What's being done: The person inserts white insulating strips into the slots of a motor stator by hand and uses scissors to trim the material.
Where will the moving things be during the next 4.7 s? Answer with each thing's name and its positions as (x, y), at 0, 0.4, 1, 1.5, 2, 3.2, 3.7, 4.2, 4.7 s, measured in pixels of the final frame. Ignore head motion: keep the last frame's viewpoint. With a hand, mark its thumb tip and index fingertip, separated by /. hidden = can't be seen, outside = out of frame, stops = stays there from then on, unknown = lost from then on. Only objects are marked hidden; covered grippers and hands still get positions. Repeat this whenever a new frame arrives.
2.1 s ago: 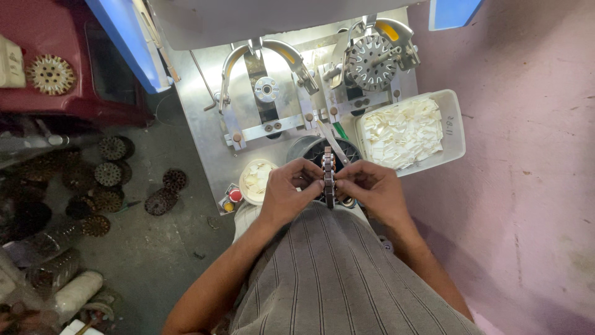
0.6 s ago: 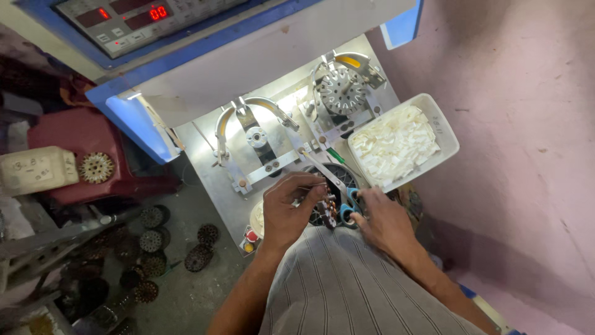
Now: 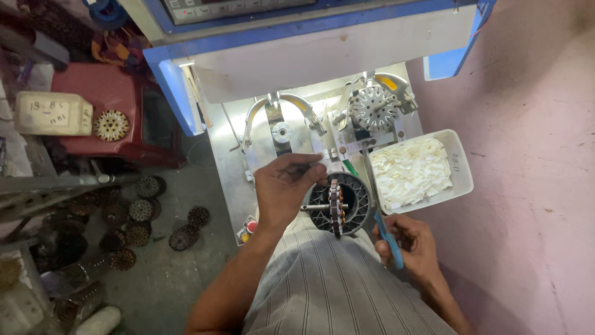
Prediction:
blue-handled scissors: (377, 209) (354, 220) (353, 219) (354, 199) (348, 192) stops
white insulating strip: (324, 164) (321, 161) (322, 164) (331, 180) (349, 203) (344, 192) (338, 200) (337, 203) (332, 207)
left hand: (320, 169)/(318, 157) (318, 167)/(316, 160) (319, 169)/(318, 161) (326, 179)/(329, 176) (344, 202)/(344, 197) (346, 237)/(338, 171) (346, 235)/(342, 181) (332, 216)/(325, 192) (325, 208)/(326, 199)
right hand: (376, 245)/(377, 235) (352, 256)/(356, 244) (352, 256)/(354, 242) (357, 228)/(369, 213) (355, 210)/(355, 204) (348, 196)/(349, 186) (344, 204)/(343, 196) (343, 210)/(343, 196) (340, 209)/(340, 204)

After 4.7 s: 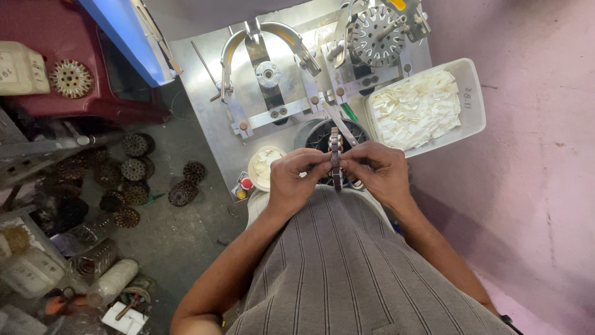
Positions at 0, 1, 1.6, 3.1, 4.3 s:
blue-handled scissors: (352, 142) (352, 142) (352, 142) (362, 171) (365, 168)
white insulating strip: hidden hidden (415, 116) (326, 109) (324, 111)
left hand: (329, 164)/(329, 154) (326, 161)/(324, 150) (337, 153)/(334, 143) (324, 117)/(322, 107) (322, 117)/(320, 107)
right hand: (345, 162)/(344, 157) (387, 119)/(391, 104) (404, 117)/(406, 118) (355, 208)/(356, 190) (358, 199)/(362, 185)

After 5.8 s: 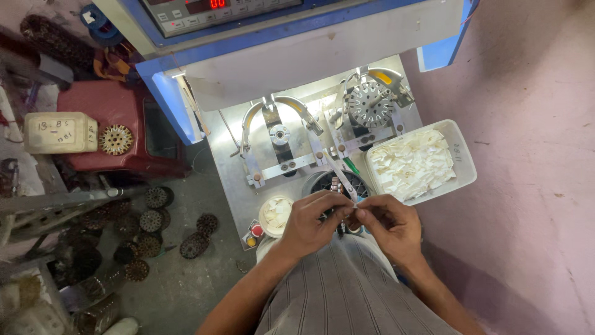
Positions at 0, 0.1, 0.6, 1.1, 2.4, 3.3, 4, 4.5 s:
white insulating strip: (355, 207) (348, 210) (350, 196) (346, 195) (337, 206) hidden hidden hidden
white insulating strip: hidden hidden hidden hidden hidden hidden (406, 184) (328, 187)
left hand: (347, 210)/(345, 204) (345, 214)/(342, 208) (351, 225)/(339, 180) (358, 234)/(344, 181) (329, 209)/(330, 202) (326, 201)/(327, 195) (367, 207)/(369, 188) (326, 192)/(327, 182)
right hand: (358, 215)/(357, 209) (356, 216)/(355, 211) (355, 203)/(354, 190) (352, 200)/(351, 192) (345, 209)/(344, 203) (389, 177)/(392, 167) (404, 184)/(404, 181) (354, 220)/(364, 201)

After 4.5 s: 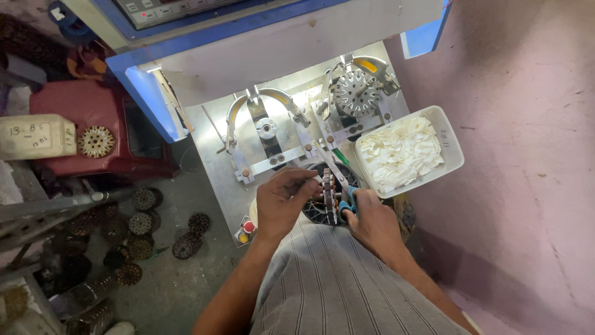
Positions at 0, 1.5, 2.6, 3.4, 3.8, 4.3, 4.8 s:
blue-handled scissors: (342, 181) (335, 206) (341, 176) stops
white insulating strip: (318, 179) (300, 151) (330, 190) (339, 199) (335, 202) (335, 200) (330, 193)
left hand: (316, 184)/(316, 173) (299, 155)/(296, 147) (320, 192)/(327, 180) (331, 203)/(330, 196) (332, 206)/(333, 203) (329, 206)/(327, 198) (330, 206)/(326, 187)
right hand: (346, 211)/(356, 191) (338, 240)/(337, 224) (331, 206)/(330, 198) (345, 204)/(346, 196) (339, 208)/(343, 201) (340, 206)/(341, 198) (337, 198)/(335, 186)

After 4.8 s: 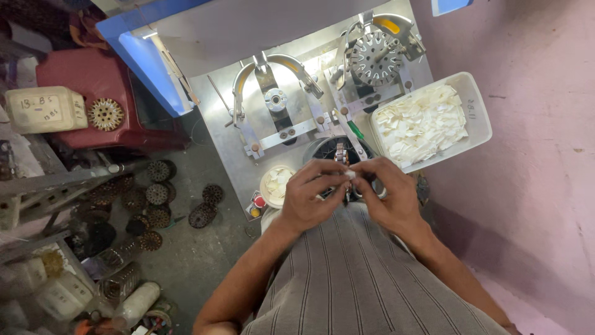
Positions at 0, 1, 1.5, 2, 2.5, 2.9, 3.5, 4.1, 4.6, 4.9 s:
blue-handled scissors: (363, 154) (363, 154) (363, 154) (363, 154) (363, 154) (363, 154) (363, 154) (363, 154) (367, 160) (373, 165)
white insulating strip: hidden hidden hidden hidden hidden hidden (437, 140) (376, 176) (341, 170) (341, 163)
left hand: (349, 188)/(345, 168) (340, 184)/(335, 156) (335, 178)/(335, 171) (334, 177)/(332, 171) (329, 179)/(328, 171) (323, 172)/(320, 163) (376, 184)/(377, 169) (367, 180)/(367, 171) (338, 174)/(339, 165) (337, 166)/(336, 154)
right hand: (356, 179)/(355, 166) (354, 177)/(353, 163) (355, 176)/(353, 171) (348, 179)/(349, 174) (375, 153)/(376, 146) (399, 147)/(401, 143) (429, 134)/(431, 130) (395, 180)/(401, 174) (367, 188)/(380, 175) (376, 195)/(384, 188)

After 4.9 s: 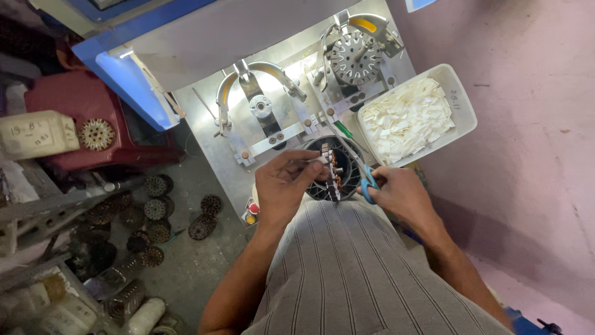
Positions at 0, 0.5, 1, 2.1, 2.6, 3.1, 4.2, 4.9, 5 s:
blue-handled scissors: (358, 160) (349, 183) (352, 185) (345, 158) stops
white insulating strip: (322, 160) (311, 129) (311, 128) (331, 159) (348, 182) (345, 179) (341, 172) stops
left hand: (318, 164)/(317, 152) (308, 134)/(306, 123) (309, 134)/(306, 124) (331, 163)/(330, 161) (342, 184)/(340, 177) (338, 183)/(334, 177) (338, 190)/(340, 173) (336, 178)/(335, 170) (337, 179)/(335, 170)
right hand: (363, 190)/(370, 182) (349, 221)/(349, 202) (348, 220)/(348, 204) (348, 186)/(352, 173) (355, 182)/(355, 176) (352, 185)/(352, 179) (347, 185)/(346, 168) (348, 180)/(348, 172) (348, 179)/(348, 172)

